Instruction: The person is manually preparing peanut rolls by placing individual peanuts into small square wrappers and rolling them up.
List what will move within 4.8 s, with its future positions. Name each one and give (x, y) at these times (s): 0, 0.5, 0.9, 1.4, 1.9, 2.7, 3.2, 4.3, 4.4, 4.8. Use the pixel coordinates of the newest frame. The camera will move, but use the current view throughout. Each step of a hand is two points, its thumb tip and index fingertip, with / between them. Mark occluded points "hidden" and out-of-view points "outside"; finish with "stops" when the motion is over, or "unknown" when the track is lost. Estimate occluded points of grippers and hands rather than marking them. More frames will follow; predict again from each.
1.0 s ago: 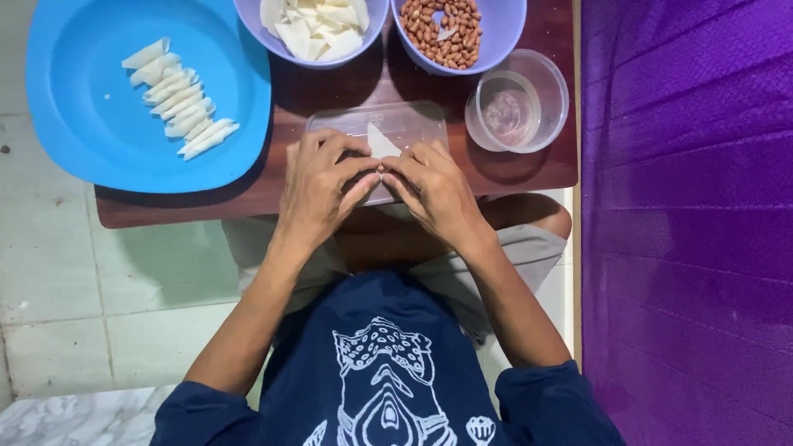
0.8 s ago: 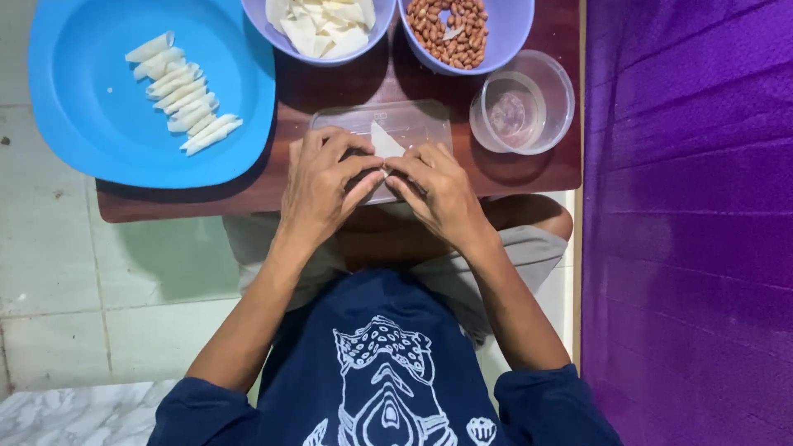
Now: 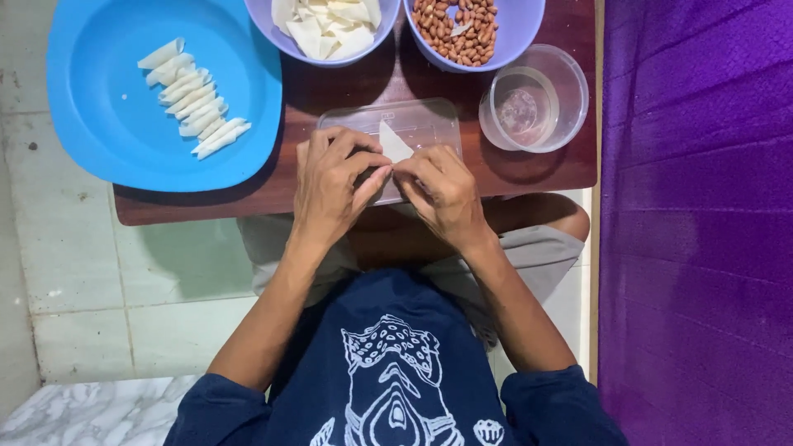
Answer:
white pastry wrapper with peanut: (394, 147) (393, 143) (392, 141) (389, 143) (388, 142) (382, 144) (379, 147) stops
right hand: (398, 172)/(393, 170) (396, 168)/(394, 162) (395, 164)/(391, 158) (394, 164)/(391, 159) (394, 163)/(392, 160) (395, 163)/(398, 166) (391, 162)/(395, 161) (388, 154)/(394, 155) stops

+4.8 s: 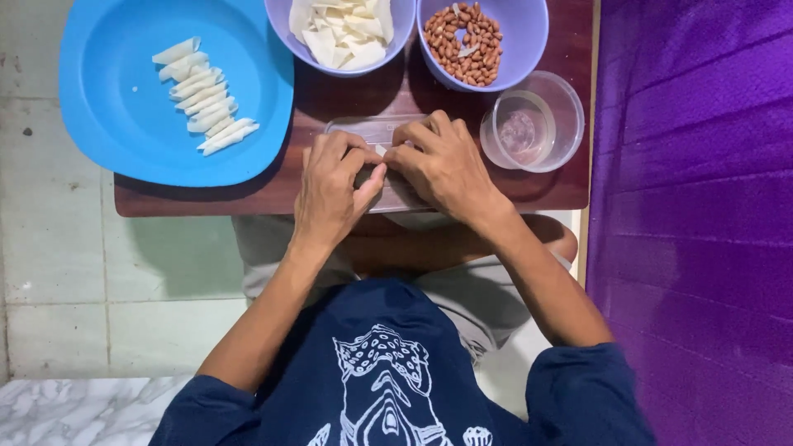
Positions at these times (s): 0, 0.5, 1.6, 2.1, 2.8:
white pastry wrapper with peanut: (380, 152) (381, 149) (410, 162) (415, 170) (422, 164)
left hand: (385, 167)/(376, 166) (385, 161)/(378, 159) (399, 164)/(405, 141) (418, 175)/(424, 157) (424, 173)/(425, 168)
right hand: (387, 156)/(397, 158) (386, 157)/(389, 156) (420, 155)/(404, 163) (416, 161)/(410, 175) (432, 172)/(430, 169)

